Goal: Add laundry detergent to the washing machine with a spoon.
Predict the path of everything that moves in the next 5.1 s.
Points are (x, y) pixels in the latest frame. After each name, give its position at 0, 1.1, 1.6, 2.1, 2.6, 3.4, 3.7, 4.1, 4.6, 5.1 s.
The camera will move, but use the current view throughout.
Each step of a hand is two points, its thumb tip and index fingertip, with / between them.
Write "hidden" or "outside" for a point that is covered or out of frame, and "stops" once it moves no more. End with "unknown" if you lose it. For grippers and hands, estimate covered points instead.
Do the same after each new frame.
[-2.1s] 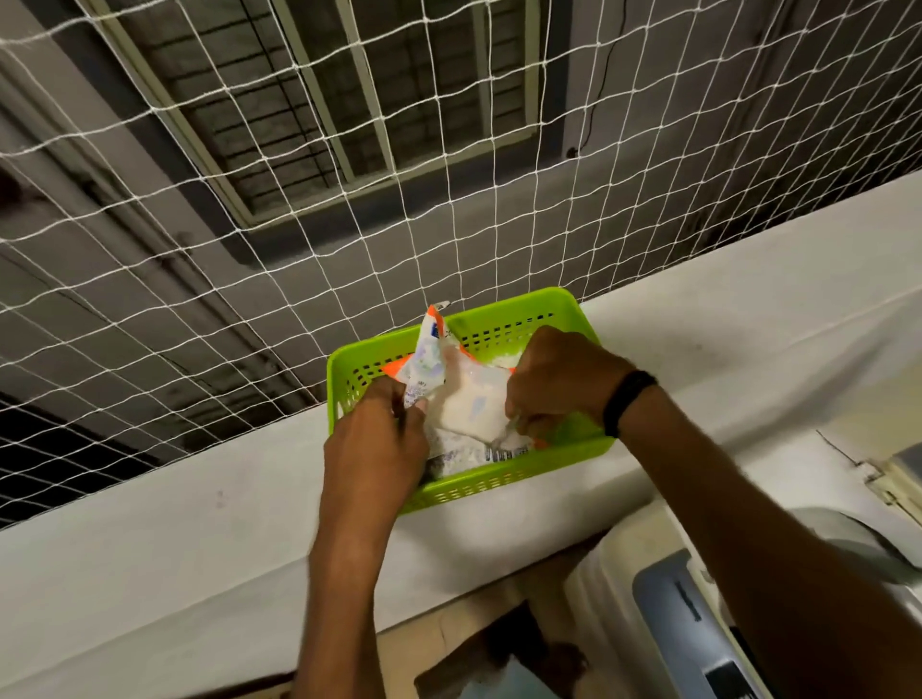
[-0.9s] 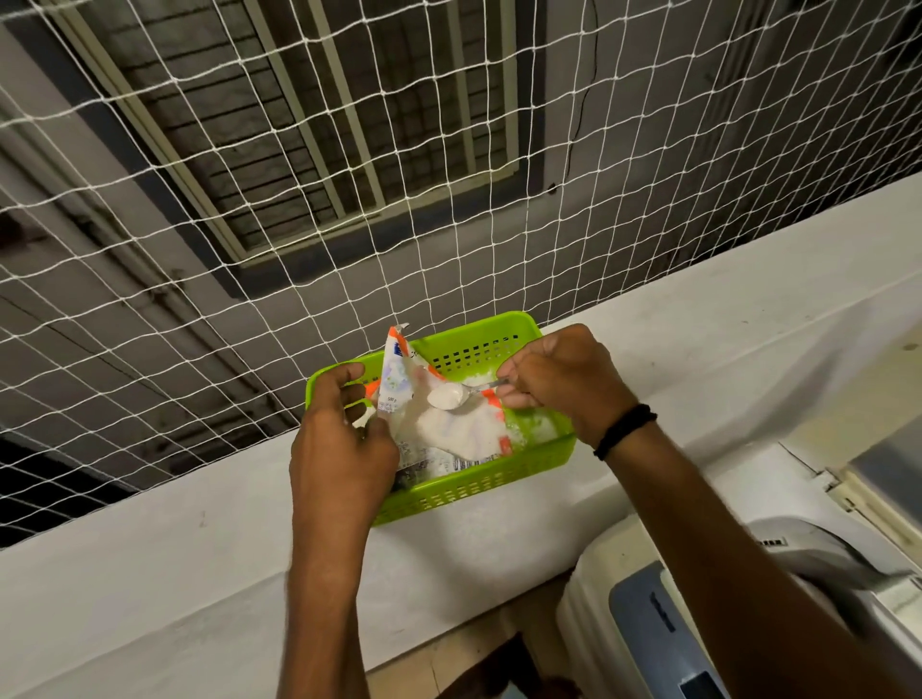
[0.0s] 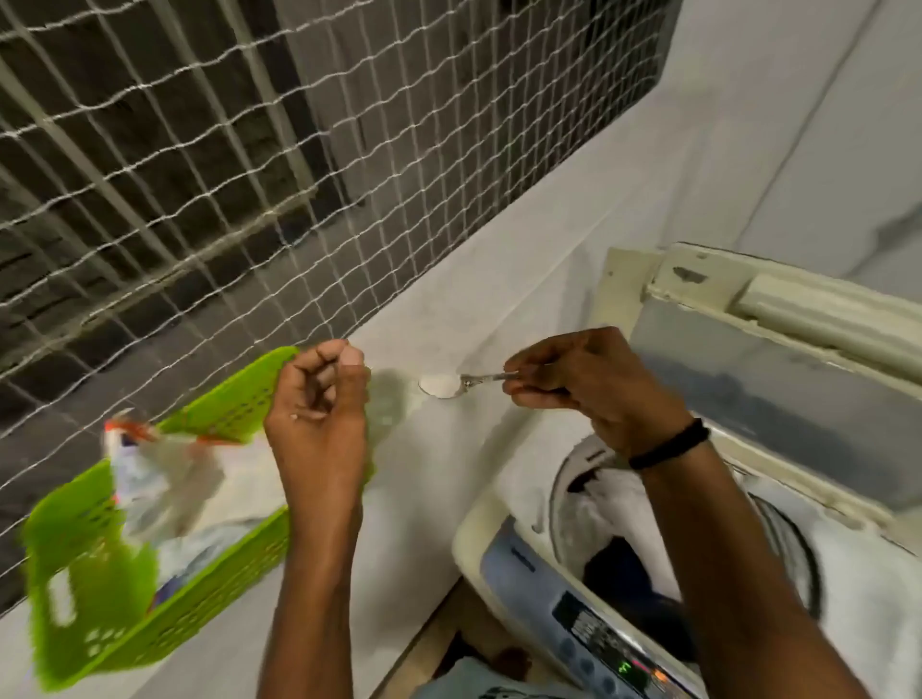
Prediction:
metal spoon: (464, 382) (723, 475) (721, 479) (678, 416) (499, 359) (232, 449) (226, 509) (212, 494) (240, 448) (259, 434)
white and orange detergent packet: (194, 497) (194, 497) (194, 497) (194, 497) (194, 497) (199, 500) (181, 504) (170, 508) (160, 511) (110, 531)
left hand: (351, 353)/(345, 347) (660, 456)/(671, 454) (654, 456)/(664, 454) (612, 366)/(602, 352) (392, 333)/(380, 312) (140, 504)/(148, 515) (129, 501)/(138, 507) (126, 501)/(126, 510) (122, 484)/(103, 472) (97, 455)/(70, 443)
right hand: (534, 381)/(517, 376) (740, 515)/(732, 483) (736, 519)/(730, 489) (706, 447)/(701, 437) (550, 388)/(539, 374) (251, 441)/(246, 435) (245, 478)/(252, 492) (261, 453)/(255, 461) (289, 418)/(266, 435) (327, 409)/(311, 414)

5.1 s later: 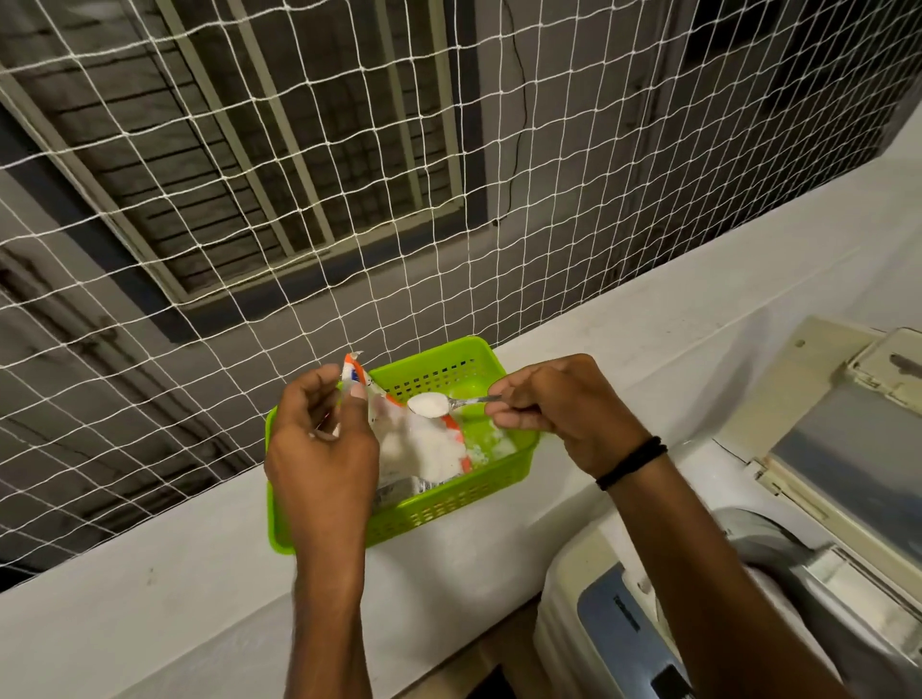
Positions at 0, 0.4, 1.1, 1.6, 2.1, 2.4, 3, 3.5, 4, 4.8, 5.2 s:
metal spoon: (455, 404) (560, 395) (849, 501) outside (893, 613) (910, 617) (879, 515) (661, 403) (446, 422) (397, 462) (399, 447)
white and orange detergent packet: (411, 440) (411, 440) (411, 440) (411, 440) (411, 440) (411, 440) (411, 440) (411, 440) (400, 444) (383, 444) (391, 446)
left hand: (356, 381)/(341, 366) (491, 349)/(485, 337) (790, 423)/(789, 416) (808, 549)/(820, 559) (809, 569)/(826, 577) (809, 569)/(827, 578) (798, 439)/(787, 425) (582, 341)/(576, 321) (352, 414)/(342, 424) (346, 441)/(344, 462) (341, 443)/(345, 442)
right hand: (519, 399)/(500, 399) (635, 405)/(615, 403) (912, 554)/(890, 534) outside (906, 676)/(896, 628) outside (921, 567)/(912, 553) (724, 447)/(706, 428) (471, 411)/(461, 409) (435, 439)/(427, 451) (458, 421)/(454, 429)

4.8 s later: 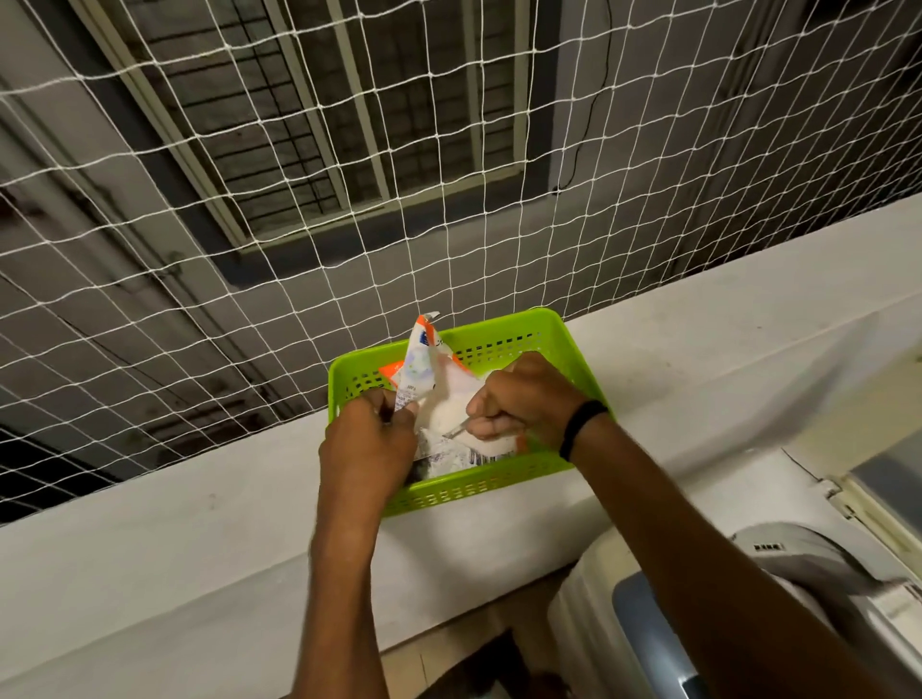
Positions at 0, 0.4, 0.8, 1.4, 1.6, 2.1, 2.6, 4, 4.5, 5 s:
metal spoon: (458, 428) (462, 414) (497, 388) (696, 384) (800, 426) outside outside (717, 379) (492, 387) (481, 430)
white and orange detergent packet: (444, 408) (449, 412) (459, 410) (438, 411) (438, 411) (438, 411) (438, 411) (438, 411) (466, 421) (451, 418)
left hand: (408, 400)/(404, 421) (403, 401)/(406, 401) (420, 408)/(414, 366) (620, 320)/(617, 295) (754, 361)/(760, 339) (916, 531)/outside (888, 626)/(907, 595) (619, 334)/(627, 308) (443, 388)/(426, 385) (425, 384)/(427, 379)
right hand: (498, 410)/(490, 422) (523, 395)/(525, 403) (562, 380)/(549, 381) (789, 416)/(770, 402) (897, 478)/(873, 461) outside outside (780, 426)/(766, 406) (518, 384)/(511, 382) (492, 405)/(485, 421)

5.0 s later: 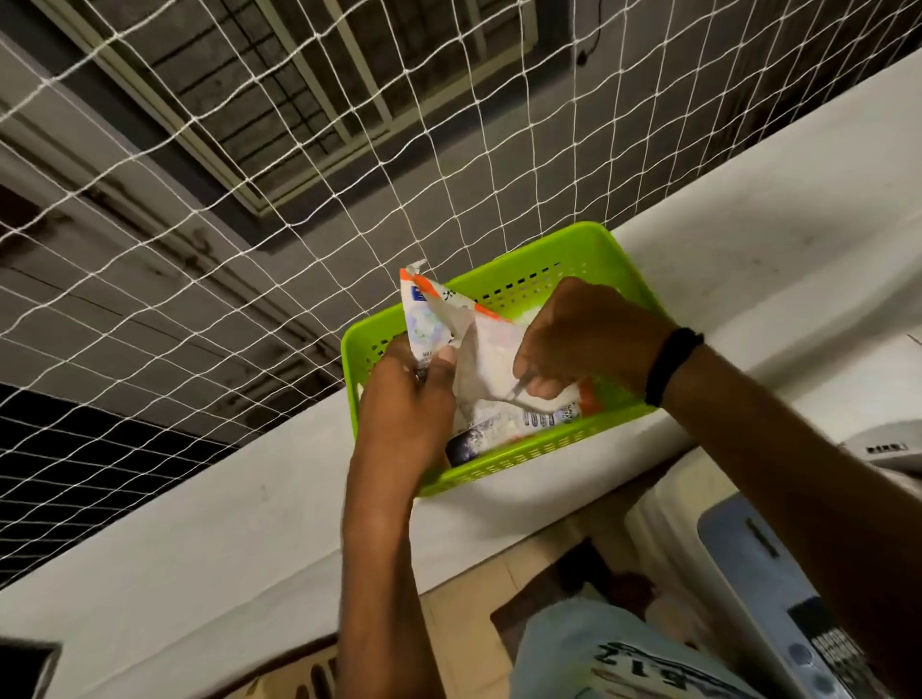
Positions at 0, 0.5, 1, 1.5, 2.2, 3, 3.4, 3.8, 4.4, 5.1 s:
metal spoon: (519, 386) (515, 360) (620, 317) outside outside outside outside (886, 273) (520, 382) (637, 408)
left hand: (444, 344)/(446, 336) (447, 344)/(439, 327) (453, 308)/(416, 258) (849, 233)/(859, 184) outside outside outside (665, 227)/(654, 178) (413, 308)/(396, 277) (761, 297)/(741, 260)
right hand: (527, 356)/(522, 374) (585, 312)/(560, 331) (689, 295)/(673, 300) outside outside outside outside outside/(894, 296) (566, 345)/(564, 356) outside/(905, 362)

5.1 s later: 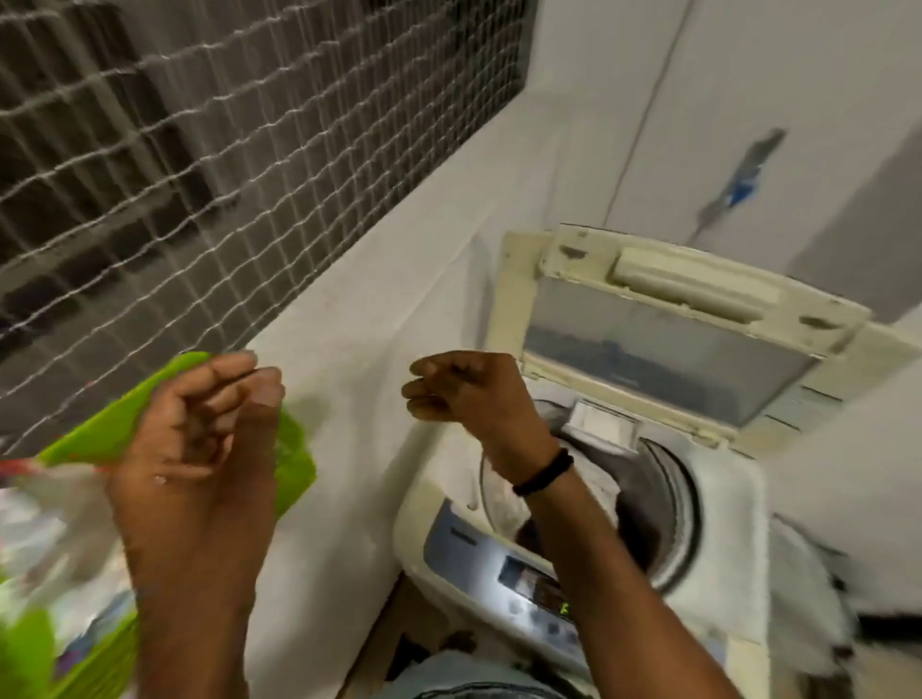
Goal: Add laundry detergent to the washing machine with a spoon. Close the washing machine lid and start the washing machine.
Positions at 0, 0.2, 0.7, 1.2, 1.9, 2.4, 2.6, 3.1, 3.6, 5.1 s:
white detergent drawer: (602, 427) (602, 427) (608, 423) (601, 427) (604, 421) (605, 418) (607, 416) (609, 414) (614, 402) hidden
folding washing machine lid: (677, 334) (677, 334) (677, 334) (677, 334) (677, 334) (677, 334) (677, 334) (677, 334) (677, 334) (604, 463)
left hand: (264, 382)/(248, 362) (457, 370)/(451, 348) (584, 405)/(574, 398) (596, 429)/(595, 429) (598, 414)/(592, 419) (599, 413)/(589, 419) (598, 409)/(591, 414) (601, 408)/(597, 410) (600, 392)/(593, 407) (573, 558)/(523, 550)
right hand: (436, 380)/(423, 382) (555, 389)/(544, 388) (635, 436)/(627, 449) (616, 439)/(622, 444) (619, 419)/(617, 435) (621, 418)/(619, 434) (621, 416)/(621, 433) (621, 418)/(619, 432) (627, 412)/(623, 431) (601, 550)/(611, 594)

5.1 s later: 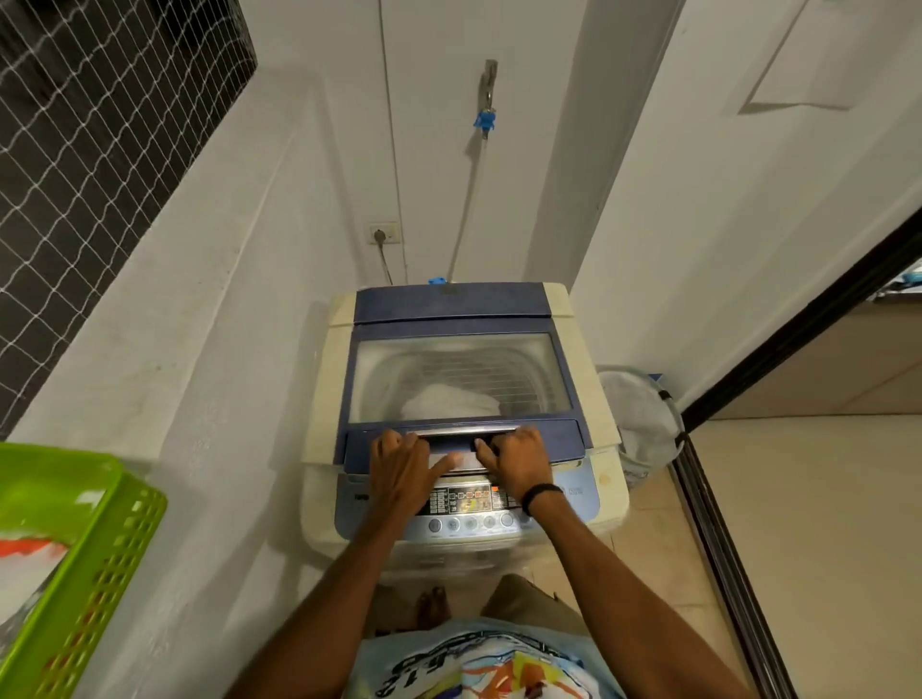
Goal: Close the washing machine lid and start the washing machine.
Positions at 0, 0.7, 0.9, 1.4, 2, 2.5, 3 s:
left hand: (459, 460)/(422, 478) (463, 546)/(412, 482) (458, 547)/(414, 479) stops
right hand: (478, 444)/(498, 471) (530, 590)/(535, 526) (532, 589)/(536, 523) (528, 569)/(531, 511) (547, 580)/(562, 515) (550, 573)/(563, 513) (564, 569)/(561, 507)

